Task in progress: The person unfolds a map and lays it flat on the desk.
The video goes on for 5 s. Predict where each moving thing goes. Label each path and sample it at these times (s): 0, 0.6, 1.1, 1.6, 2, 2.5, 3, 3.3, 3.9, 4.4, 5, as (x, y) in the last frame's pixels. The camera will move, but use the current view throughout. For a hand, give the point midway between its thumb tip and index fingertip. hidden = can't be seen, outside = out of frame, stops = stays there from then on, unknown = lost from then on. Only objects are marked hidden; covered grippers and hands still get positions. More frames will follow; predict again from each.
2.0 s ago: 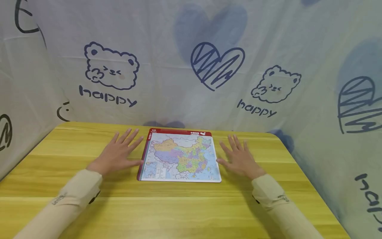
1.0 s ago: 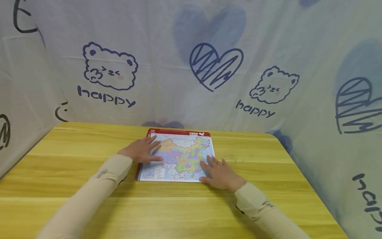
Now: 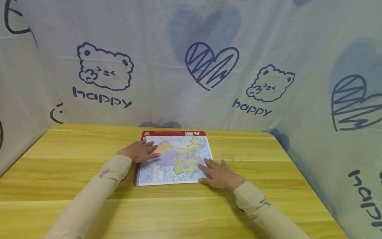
folding map with red border: (175, 157) (172, 162) (170, 166) (169, 169) (168, 169) (168, 169) (170, 169) (170, 168) (170, 164) (172, 161) (175, 160)
left hand: (159, 149) (150, 160) (147, 167) unknown
right hand: (198, 169) (198, 166) (198, 163) (195, 160) (194, 157) (191, 153) (194, 165) (199, 170) (200, 156) (197, 148) (196, 145)

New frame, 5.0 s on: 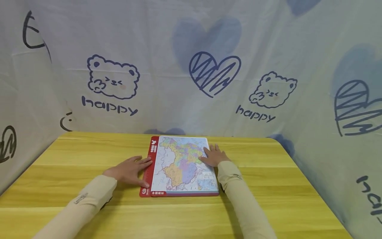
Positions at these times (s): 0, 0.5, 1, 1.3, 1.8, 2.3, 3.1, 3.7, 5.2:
folding map with red border: (180, 165) (180, 165) (179, 166) (179, 166) (179, 166) (178, 164) (180, 162) (183, 159) (187, 155)
right hand: (200, 150) (189, 157) (176, 187) (180, 183) (182, 183) (189, 181) (190, 171) (192, 166) (219, 147)

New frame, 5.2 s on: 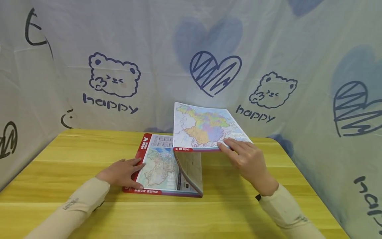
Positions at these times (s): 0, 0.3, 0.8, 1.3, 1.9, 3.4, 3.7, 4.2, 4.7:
left hand: (145, 174) (143, 174) (135, 174) (129, 173) (124, 171) unknown
right hand: (218, 146) (226, 142) (234, 139) (241, 136) (250, 138) (262, 157) (262, 164) (261, 171) (254, 177)

